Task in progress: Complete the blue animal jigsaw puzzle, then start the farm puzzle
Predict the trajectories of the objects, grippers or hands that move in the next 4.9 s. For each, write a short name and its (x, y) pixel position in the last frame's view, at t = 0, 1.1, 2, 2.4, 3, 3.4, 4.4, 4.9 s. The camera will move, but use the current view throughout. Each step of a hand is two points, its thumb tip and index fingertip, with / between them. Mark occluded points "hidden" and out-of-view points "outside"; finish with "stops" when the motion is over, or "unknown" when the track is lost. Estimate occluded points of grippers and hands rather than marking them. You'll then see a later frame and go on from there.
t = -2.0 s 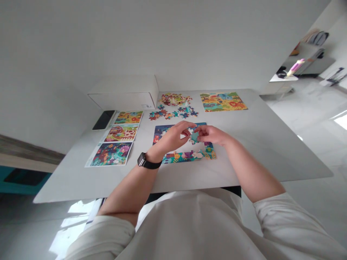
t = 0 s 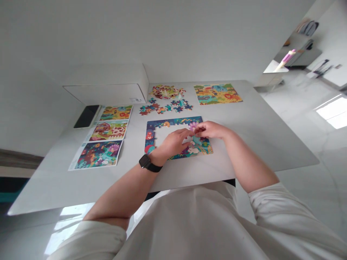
teal jigsaw piece: (196, 139) (196, 140) (189, 140) stops
left hand: (190, 143)/(194, 137) (191, 145)/(195, 144) (183, 141)/(184, 140) (182, 142)/(184, 139) (185, 145)/(182, 139) (185, 146)/(183, 141) (167, 119)/(166, 129) (135, 116)/(141, 119)
right hand: (194, 138)/(194, 136) (196, 139)/(196, 138) (188, 137)/(187, 137) (188, 139)/(185, 138) (194, 135)/(194, 134) (193, 138)/(191, 136) (188, 130)/(194, 137) (194, 120)/(191, 124)

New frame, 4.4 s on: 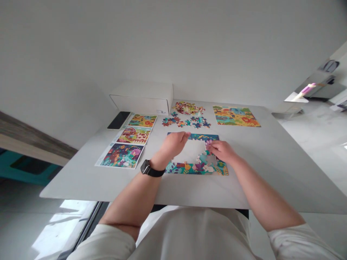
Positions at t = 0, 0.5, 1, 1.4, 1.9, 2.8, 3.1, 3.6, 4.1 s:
navy and rust jigsaw piece: (171, 121) (171, 121) (171, 121) (170, 120) (175, 121) (192, 148) (192, 149) (189, 148) (187, 151)
left hand: (189, 133)/(185, 143) (161, 126)/(164, 129) (166, 123)/(165, 118) (170, 124)/(168, 119) (177, 126)/(176, 121) (188, 154)/(188, 145) (187, 154)/(189, 146) (185, 153)/(187, 145) (183, 155)/(185, 154)
right hand: (206, 147)/(211, 155) (214, 138)/(210, 141) (214, 142)/(209, 138) (214, 142)/(209, 138) (213, 143)/(209, 140) (199, 154)/(198, 151) (198, 155)/(197, 153) (198, 155)/(195, 151) (202, 150)/(198, 148)

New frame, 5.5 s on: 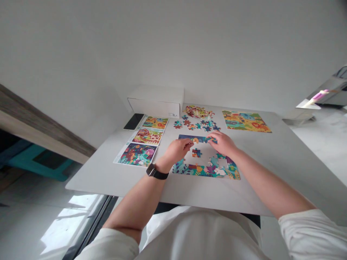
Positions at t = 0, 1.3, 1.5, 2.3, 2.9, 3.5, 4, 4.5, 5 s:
orange patterned jigsaw piece: (191, 127) (199, 139) (202, 148) (202, 151) (201, 150) (198, 157) (197, 161) stops
left hand: (191, 144)/(193, 147) (188, 140)/(189, 137) (196, 143)/(194, 147) (199, 147)/(195, 150) (196, 156)/(199, 147) (196, 162)/(198, 159) (196, 164)/(197, 161) (192, 159)/(195, 156) (192, 161)/(196, 158)
right hand: (209, 141)/(206, 139) (202, 144)/(200, 133) (206, 155)/(203, 143) (207, 156)/(204, 151) (207, 157)/(205, 151) (204, 162)/(200, 160) (202, 165)/(198, 163) stops

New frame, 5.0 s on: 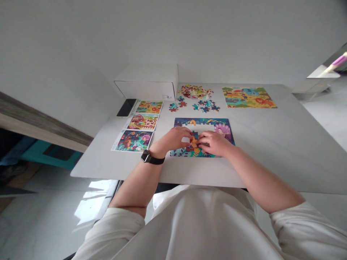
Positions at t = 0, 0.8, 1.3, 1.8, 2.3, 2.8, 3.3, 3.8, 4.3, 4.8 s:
left hand: (189, 144)/(193, 141) (192, 145)/(194, 138) (193, 149)/(196, 138) (192, 148)/(196, 139) (193, 137)/(194, 135) (185, 122)/(184, 131) (174, 116)/(178, 118) (178, 117)/(179, 118) (179, 117)/(180, 118) (181, 119)/(183, 120)
right hand: (200, 146)/(196, 146) (199, 146)/(195, 145) (207, 138)/(202, 138) (209, 139)/(206, 137) (209, 139)/(206, 139) (208, 130)/(206, 135) (213, 129)/(209, 118) (220, 113)/(218, 110) (208, 112)/(206, 107) (207, 108)/(206, 103)

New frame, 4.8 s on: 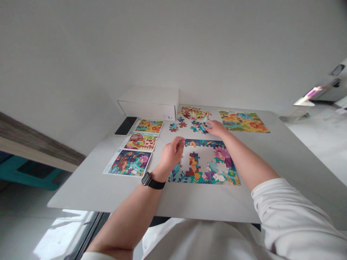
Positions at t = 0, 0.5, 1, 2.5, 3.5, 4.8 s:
blue jigsaw piece with orange patch: (204, 125) (204, 125) (206, 121) (207, 157) (220, 148) (205, 159)
left hand: (183, 142)/(184, 142) (183, 142)/(185, 142) (182, 142)/(184, 141) (199, 152)/(192, 156) (191, 147)/(188, 146) (196, 167)/(200, 163)
right hand: (206, 129)/(205, 125) (204, 127)/(201, 124) (206, 128)/(205, 126) (206, 161)/(203, 156) (220, 150)/(214, 147) (207, 161)/(202, 160)

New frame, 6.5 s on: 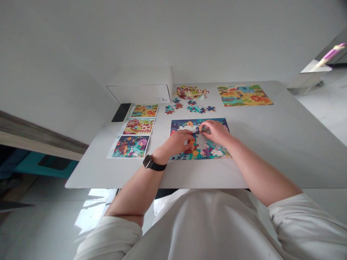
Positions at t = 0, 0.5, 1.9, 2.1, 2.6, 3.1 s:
left hand: (193, 146)/(194, 142) (194, 143)/(197, 135) (198, 145)/(201, 135) (195, 142)/(198, 132) (191, 143)/(193, 136) (189, 145)/(189, 133)

